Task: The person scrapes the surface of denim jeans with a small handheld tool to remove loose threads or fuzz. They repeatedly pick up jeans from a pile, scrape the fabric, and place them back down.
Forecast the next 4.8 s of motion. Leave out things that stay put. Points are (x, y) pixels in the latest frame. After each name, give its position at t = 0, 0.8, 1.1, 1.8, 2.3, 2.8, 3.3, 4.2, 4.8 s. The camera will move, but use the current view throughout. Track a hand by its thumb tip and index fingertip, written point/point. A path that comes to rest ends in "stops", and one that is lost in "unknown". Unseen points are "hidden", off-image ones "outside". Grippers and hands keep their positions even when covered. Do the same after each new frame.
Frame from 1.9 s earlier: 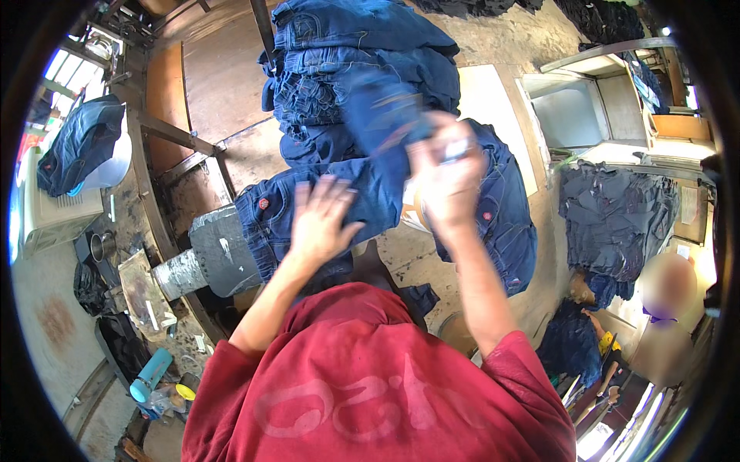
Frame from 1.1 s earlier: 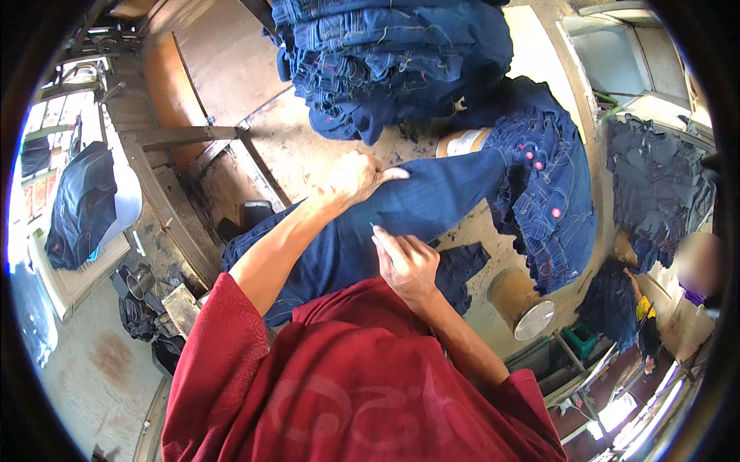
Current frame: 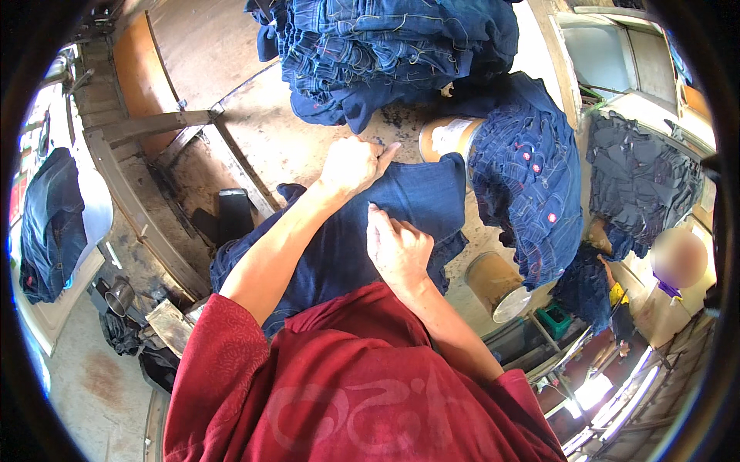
blue denim jeans: (358, 219) (362, 222) (360, 225) (362, 232) (336, 250) (348, 231) (328, 235) (330, 238) (334, 229)
small handheld scraping tool: (373, 208) (387, 223) (384, 220) (425, 214) (389, 226) (350, 240) (310, 254) (309, 253) (307, 240)
left hand: (397, 150)/(371, 162) (397, 148)/(372, 160) (397, 149)/(373, 161) (389, 145)/(370, 151) (283, 256)/(258, 230) (331, 259)/(324, 224) (308, 223)/(297, 214) (310, 224)/(285, 224) (309, 220)/(291, 218)
right hand: (375, 222)/(374, 211) (387, 231)/(387, 228) (388, 231)/(387, 229) (413, 215)/(425, 208) (415, 206)/(448, 183) (471, 148)/(480, 151) (313, 258)/(315, 251) (311, 260)/(310, 256) (309, 253)/(310, 252)

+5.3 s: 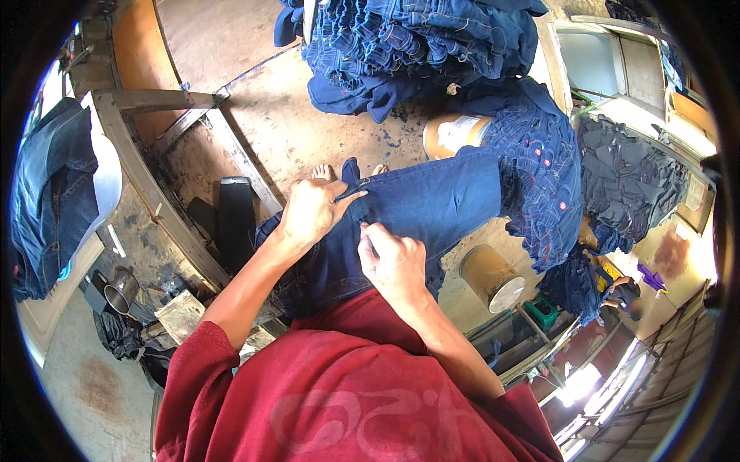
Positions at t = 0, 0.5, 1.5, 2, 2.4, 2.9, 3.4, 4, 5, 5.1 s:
small handheld scraping tool: (364, 226) (365, 216) (367, 224) (369, 232) (371, 233) (374, 224) (373, 229) (379, 225) (464, 262) (455, 267)
left hand: (358, 196)/(337, 194) (358, 196)/(340, 192) (357, 192)/(340, 188) (358, 190)/(336, 192) (357, 190)/(334, 195) (355, 189)/(336, 193) (357, 190)/(335, 194) (355, 189)/(335, 185) (322, 246)/(330, 232) (328, 248)/(344, 237)
right hand: (364, 234)/(365, 229) (366, 229)/(366, 225) (369, 236)/(370, 233) (369, 238)/(373, 241) (371, 239)/(370, 234) (372, 235)/(374, 231) (373, 235)/(373, 232) (379, 230)/(380, 226) (459, 262)/(456, 256) (451, 266)/(448, 260)

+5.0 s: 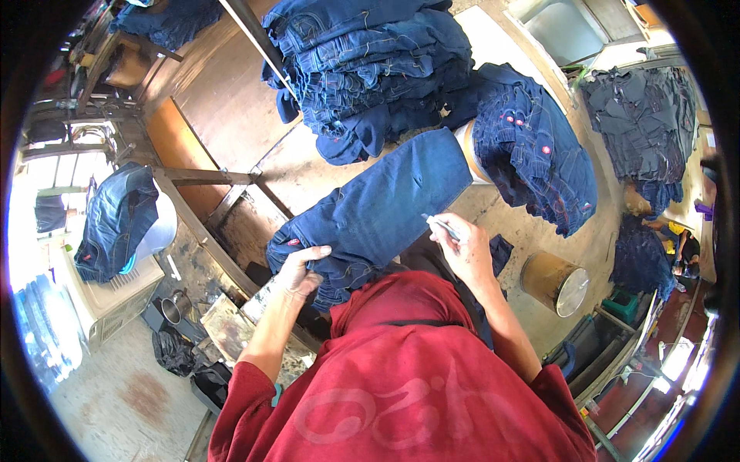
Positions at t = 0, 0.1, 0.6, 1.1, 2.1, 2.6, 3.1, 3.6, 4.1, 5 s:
blue denim jeans: (368, 214) (367, 212) (359, 215) (359, 215) (354, 215) (360, 219) (375, 198) (373, 201) stops
small handheld scraping tool: (442, 226) (433, 232) (414, 246) (362, 264) (358, 241) (381, 207) (421, 187) (440, 184) (440, 185) (433, 191)
left hand: (320, 245)/(332, 238) (324, 244)/(342, 239) (329, 268)/(345, 254) (332, 273)/(339, 264) (337, 280)/(339, 250) (330, 278)/(331, 250) (385, 214)/(373, 206) (402, 201)/(384, 193) (398, 202)/(402, 207) (403, 200)/(407, 209)
right hand: (436, 227)/(433, 223) (427, 232)/(424, 228) (402, 245)/(402, 240) (361, 259)/(366, 260) (354, 240)/(368, 243) (380, 208)/(392, 208) (418, 190)/(422, 181) (429, 185)/(430, 178) (427, 185)/(429, 181) (428, 193)/(426, 185)

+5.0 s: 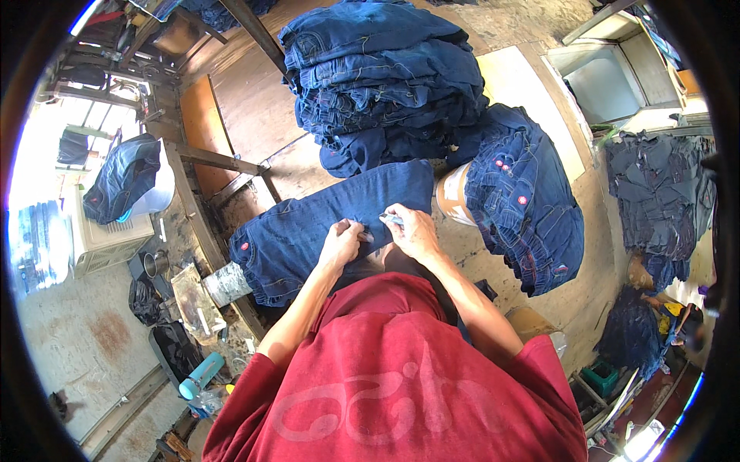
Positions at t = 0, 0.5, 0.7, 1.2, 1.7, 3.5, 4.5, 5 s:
blue denim jeans: (330, 219) (327, 219) (328, 220) (331, 225) (359, 217) (333, 237) (317, 231) (318, 233)
small handheld scraping tool: (393, 219) (381, 216) (377, 221) (447, 183) (492, 158) (333, 165) (310, 227) (319, 242)
left hand: (360, 222)/(362, 231) (355, 247)/(354, 208) (355, 248)/(356, 208) (249, 228)/(236, 223) (303, 264)/(256, 260) (296, 294)/(296, 281) (339, 174)/(326, 173) (334, 171)/(328, 165)
right hand: (387, 220)/(388, 212) (382, 214)/(391, 216) (381, 214)/(389, 215) (441, 192)/(456, 195) (471, 151)/(481, 160) (321, 177)/(342, 168) (313, 234)/(311, 228) (321, 250)/(317, 239)

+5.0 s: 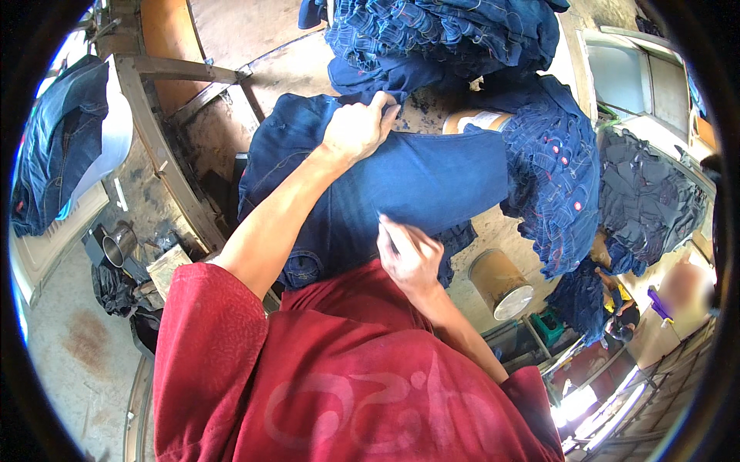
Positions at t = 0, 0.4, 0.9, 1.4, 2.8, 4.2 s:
blue denim jeans: (364, 194) (365, 194) (366, 191) (366, 192) (375, 190) (379, 209)
small handheld scraping tool: (383, 218) (387, 232) (380, 209) (383, 212) (414, 205) (434, 226)
left hand: (396, 113)/(388, 103) (395, 111)/(384, 105) (394, 111)/(385, 103) (394, 110)/(384, 104) (368, 194)/(355, 186) (382, 239)/(385, 239)
right hand: (382, 228)/(383, 216) (384, 236)/(385, 225) (385, 221)/(383, 218) (388, 224)/(387, 221) (399, 212)/(411, 200) (413, 224)/(419, 216)

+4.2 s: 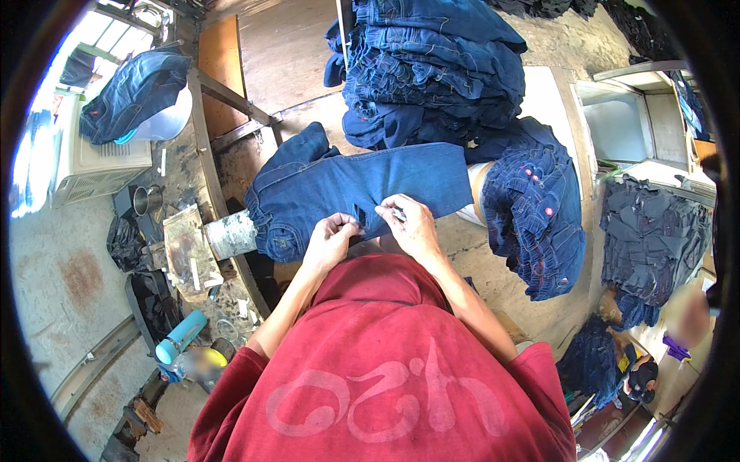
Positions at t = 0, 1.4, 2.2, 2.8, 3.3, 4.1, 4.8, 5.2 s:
blue denim jeans: (353, 196) (354, 190) (353, 188) (347, 190) (550, 132) (439, 37) stops
small handheld scraping tool: (398, 214) (392, 218) (377, 224) (496, 192) (516, 215) (544, 251) (595, 202) (441, 216)
blue denim jeans: (546, 210) (546, 210) (546, 210) (546, 210) (546, 210) (546, 210) (550, 197) (486, 189)
left hand: (354, 225)/(358, 226) (363, 226)/(362, 234) (339, 252)/(349, 206) (260, 159)/(260, 160) (520, 65)/(514, 65) (424, 91)/(419, 88) (589, 139)/(593, 155) (418, 138)/(427, 143)
right hand: (378, 208)/(385, 206) (376, 213)/(382, 211) (380, 223)/(383, 222) (482, 178)/(487, 186) (702, 168)/(698, 178) (531, 260)/(552, 248) (571, 202)/(596, 185) (437, 225)/(448, 207)

